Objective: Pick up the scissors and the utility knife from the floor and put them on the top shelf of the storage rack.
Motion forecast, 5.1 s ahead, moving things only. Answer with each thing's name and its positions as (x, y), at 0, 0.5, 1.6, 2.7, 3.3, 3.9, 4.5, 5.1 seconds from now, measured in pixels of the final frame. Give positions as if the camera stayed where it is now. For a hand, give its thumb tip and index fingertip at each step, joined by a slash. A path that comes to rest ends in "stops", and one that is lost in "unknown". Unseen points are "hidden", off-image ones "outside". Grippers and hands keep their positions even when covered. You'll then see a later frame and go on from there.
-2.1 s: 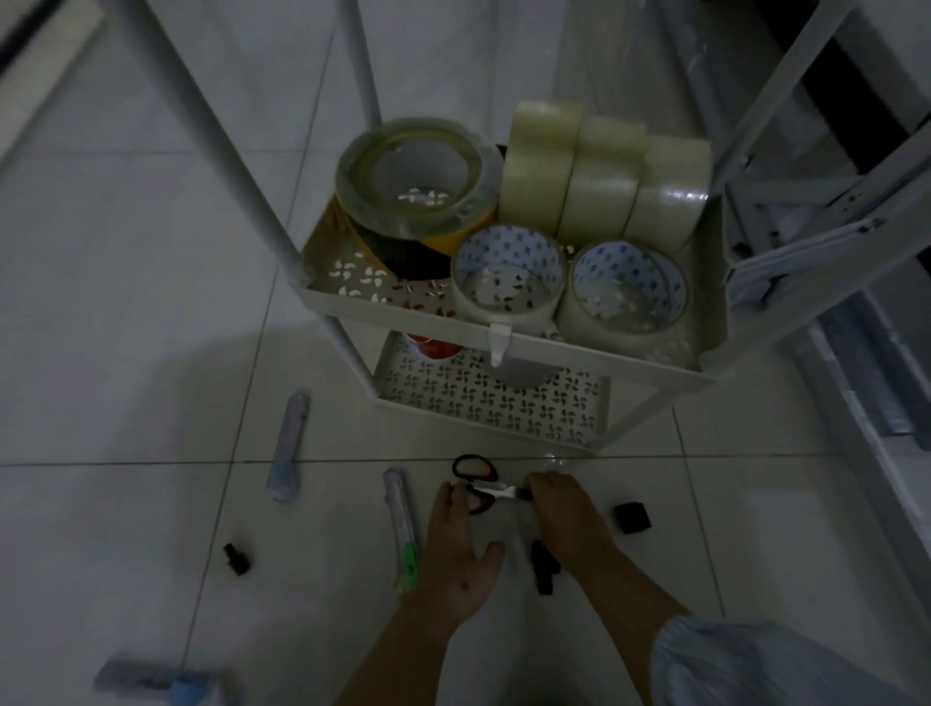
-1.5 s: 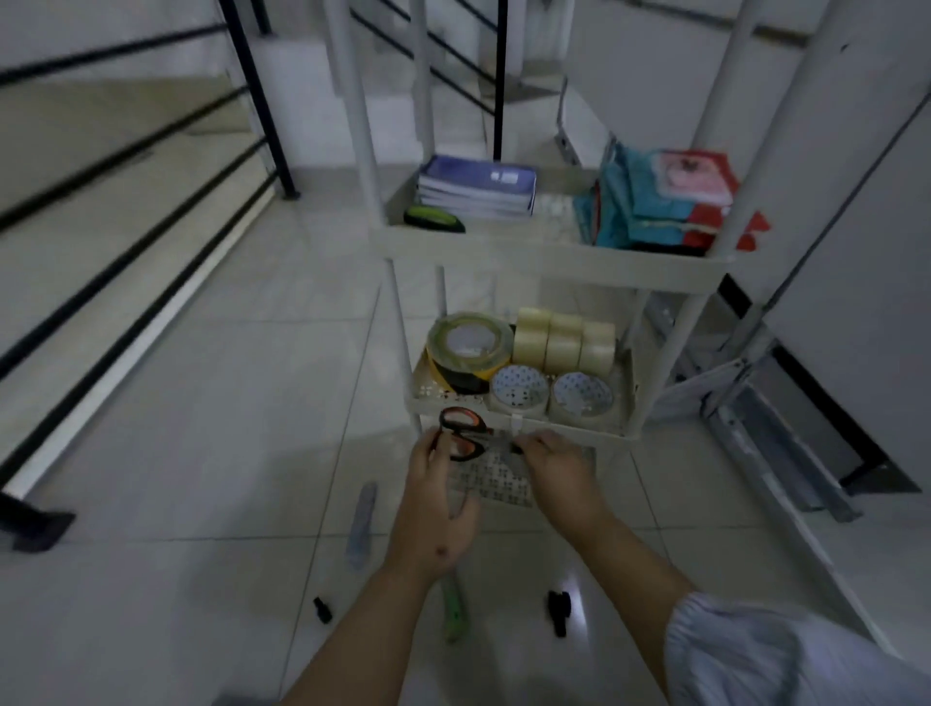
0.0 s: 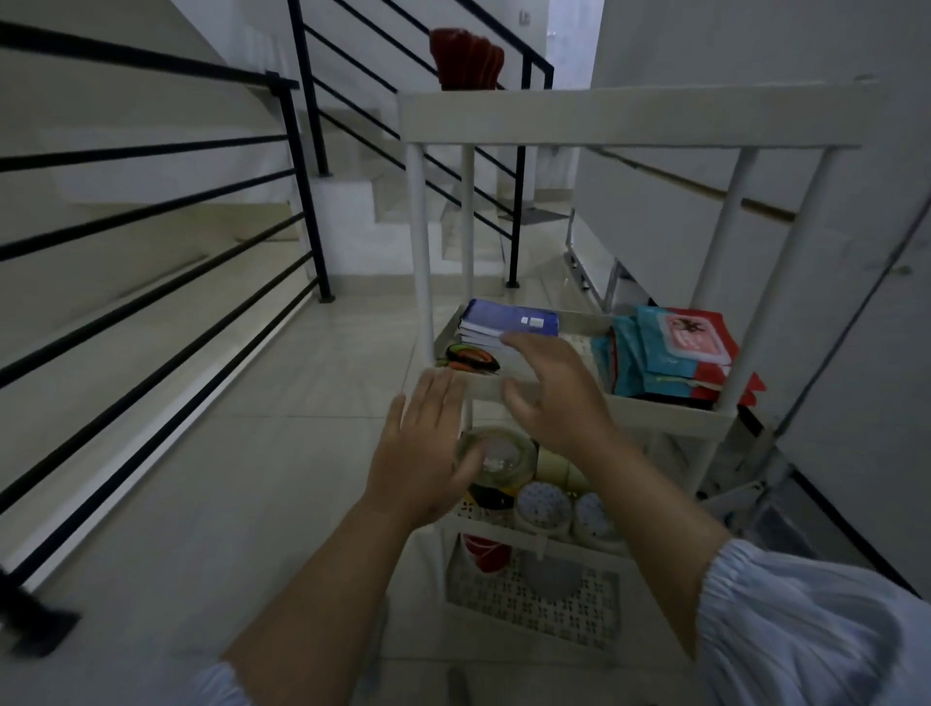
green utility knife: outside outside outside (468, 462) (575, 328) (566, 332) (545, 369) hidden
left hand: (486, 442)/(458, 383) (362, 642)/(336, 564) outside (474, 512)/(461, 439) (572, 341)/(575, 322) (549, 348)/(565, 325) (335, 511)/(344, 464) outside
right hand: (502, 376)/(500, 338) (427, 622)/(423, 553) outside (480, 526)/(475, 456) (585, 342)/(573, 342) (563, 350)/(547, 339) (365, 520)/(357, 494) outside

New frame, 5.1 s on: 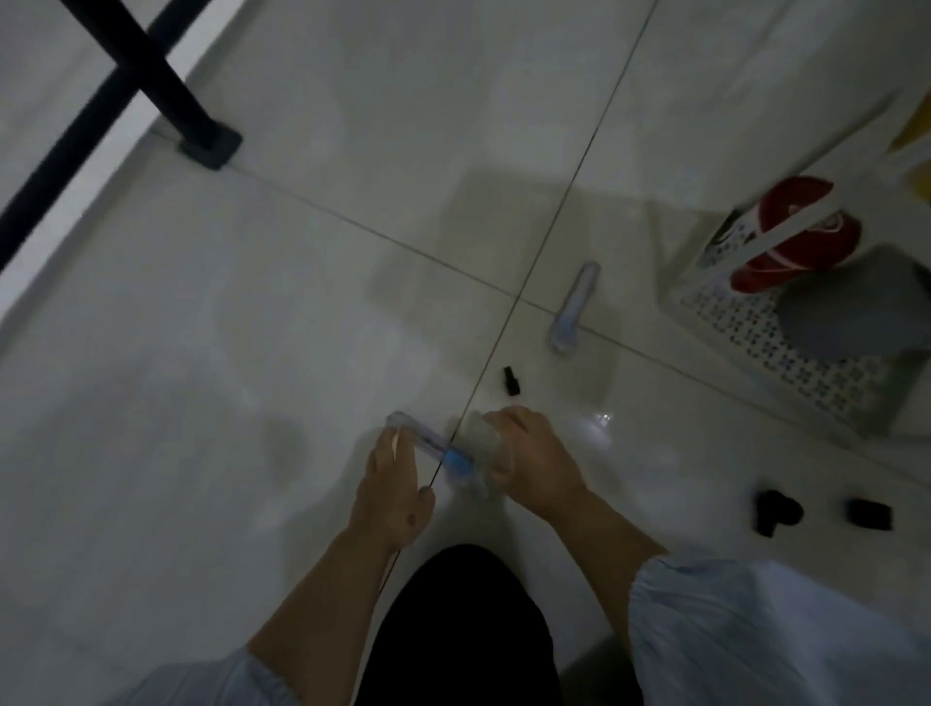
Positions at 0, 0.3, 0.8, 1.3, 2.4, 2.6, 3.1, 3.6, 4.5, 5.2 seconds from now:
blue utility knife in clear wrap: (436, 448) (431, 444) (455, 419) (736, 294) hidden hidden hidden hidden hidden hidden
left hand: (427, 479)/(403, 421) (430, 482)/(395, 425) (466, 470)/(433, 397) (778, 394)/(754, 231) unknown
right hand: (485, 459)/(481, 420) (469, 476)/(460, 441) (496, 462)/(487, 448) (737, 397)/(757, 350) unknown

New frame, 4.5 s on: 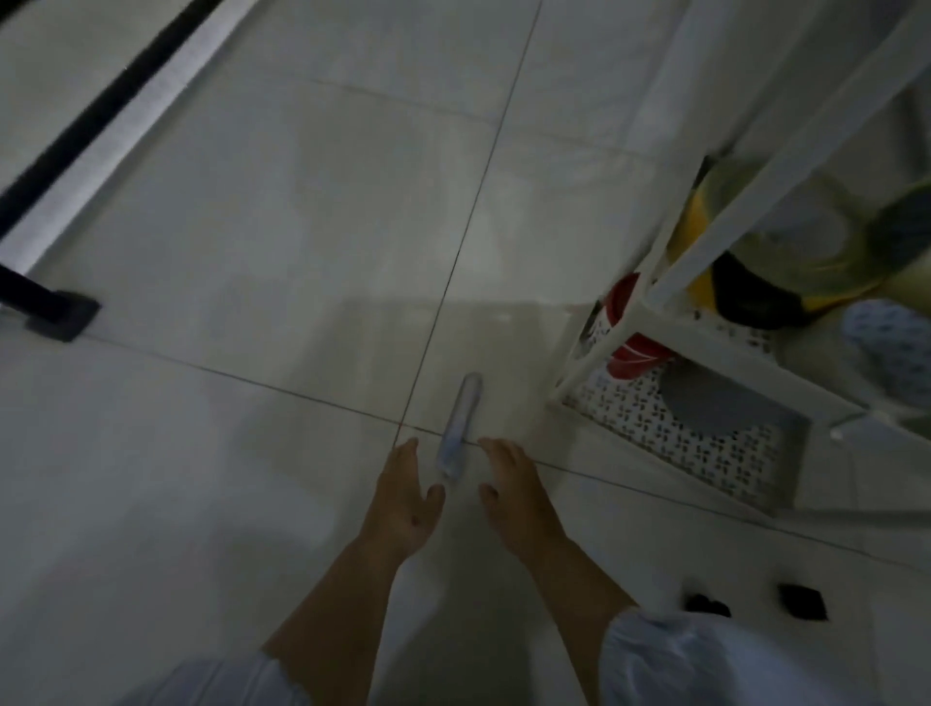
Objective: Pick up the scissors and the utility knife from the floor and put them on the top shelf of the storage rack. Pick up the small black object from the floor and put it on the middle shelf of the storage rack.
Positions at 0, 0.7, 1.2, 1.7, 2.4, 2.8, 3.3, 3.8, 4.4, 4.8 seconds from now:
blue utility knife in clear wrap: (458, 428) (465, 431) (509, 426) outside hidden hidden hidden outside stops
left hand: (446, 473)/(412, 434) (475, 469)/(462, 446) (532, 479)/(504, 415) unknown
right hand: (486, 477)/(484, 432) (456, 469)/(454, 453) (549, 467)/(545, 426) unknown

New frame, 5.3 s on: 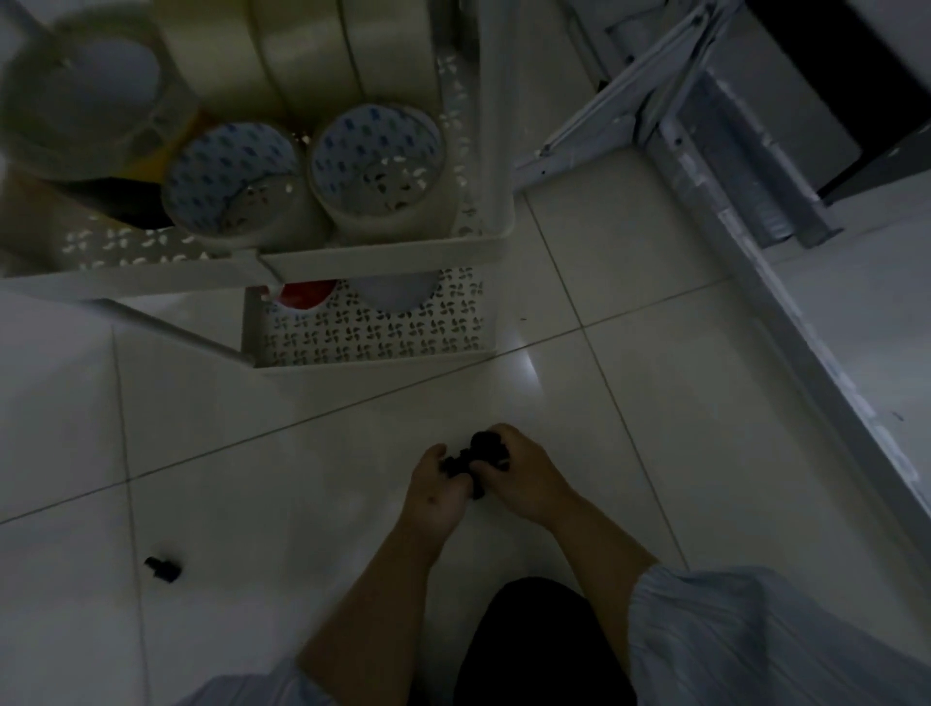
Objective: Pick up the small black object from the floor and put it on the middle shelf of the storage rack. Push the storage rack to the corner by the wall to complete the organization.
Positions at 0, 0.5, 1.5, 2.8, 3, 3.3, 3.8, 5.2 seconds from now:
black T-shaped mount piece: (463, 469) (295, 414) (87, 222) hidden hidden hidden (99, 226) (99, 226)
black square cap: (490, 448) (326, 385) (131, 223) hidden hidden hidden (141, 230) (141, 230)
small black thumb screw: (163, 569) (163, 569) (163, 569) (163, 569) (148, 568) (158, 531) (72, 334) hidden
left hand: (463, 479)/(442, 442) (303, 421)/(288, 367) (52, 266)/(105, 254) (159, 613)/(139, 581) (152, 590)/(135, 560) (151, 574)/(142, 543) (43, 443)/(44, 337) unknown
right hand: (471, 460)/(475, 445) (298, 412)/(294, 364) (122, 232)/(162, 223) (193, 570)/(164, 538) (179, 565)/(157, 558) (156, 547)/(160, 531) (57, 359)/(49, 314) unknown

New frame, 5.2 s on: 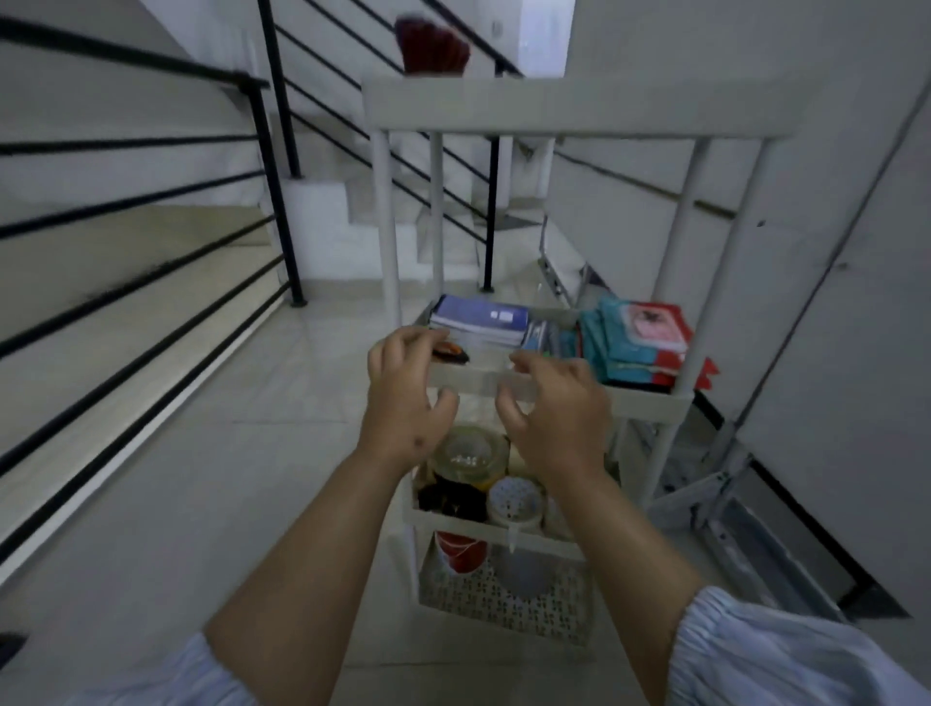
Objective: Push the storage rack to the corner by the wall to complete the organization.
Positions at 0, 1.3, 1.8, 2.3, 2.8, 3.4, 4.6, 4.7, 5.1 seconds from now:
white tiered storage rack: (553, 371) (552, 333) (534, 353) (540, 358) (560, 370) (566, 368) (565, 403) (573, 409) (625, 443)
left hand: (449, 380)/(449, 326) (385, 83)/(395, 70) (445, 68)/(436, 49) (459, 36)/(435, 18) (454, 45)/(459, 43) (461, 101)/(464, 107) (436, 122)/(429, 107) (442, 127)/(438, 113) (489, 93)/(490, 116)
right hand: (506, 383)/(511, 360) (617, 64)/(643, 87) (676, 92)/(720, 69) (743, 86)/(746, 79) (778, 103)/(790, 83) (748, 96)/(772, 84) (818, 89)/(820, 72) (842, 87)/(845, 69) outside

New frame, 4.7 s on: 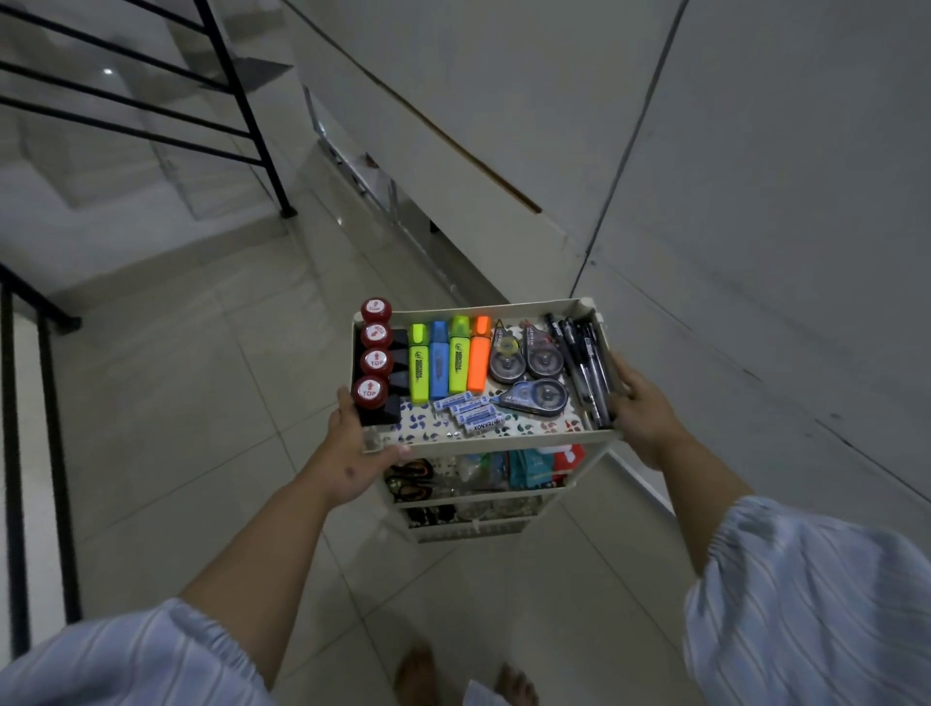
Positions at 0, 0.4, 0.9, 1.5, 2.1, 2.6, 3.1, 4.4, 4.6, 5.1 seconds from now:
white tiered storage rack: (482, 441) (528, 465) (604, 484) (703, 501) (759, 499) (756, 462) (741, 430) (770, 425) (779, 422) (801, 429)
left hand: (406, 447)/(359, 381) (449, 458)/(409, 388) (533, 454)/(506, 376) (632, 456)/(613, 372) (682, 431)/(675, 352) (685, 394)/(696, 327) (688, 367)/(700, 307) (720, 358)/(733, 304) (731, 364)/(738, 312) (748, 363)/(764, 310)
right hand: (598, 398)/(595, 351) (657, 436)/(663, 386) (752, 475)/(765, 425) (877, 519)/(897, 472) outside outside (896, 505)/outside (928, 502)/outside outside outside

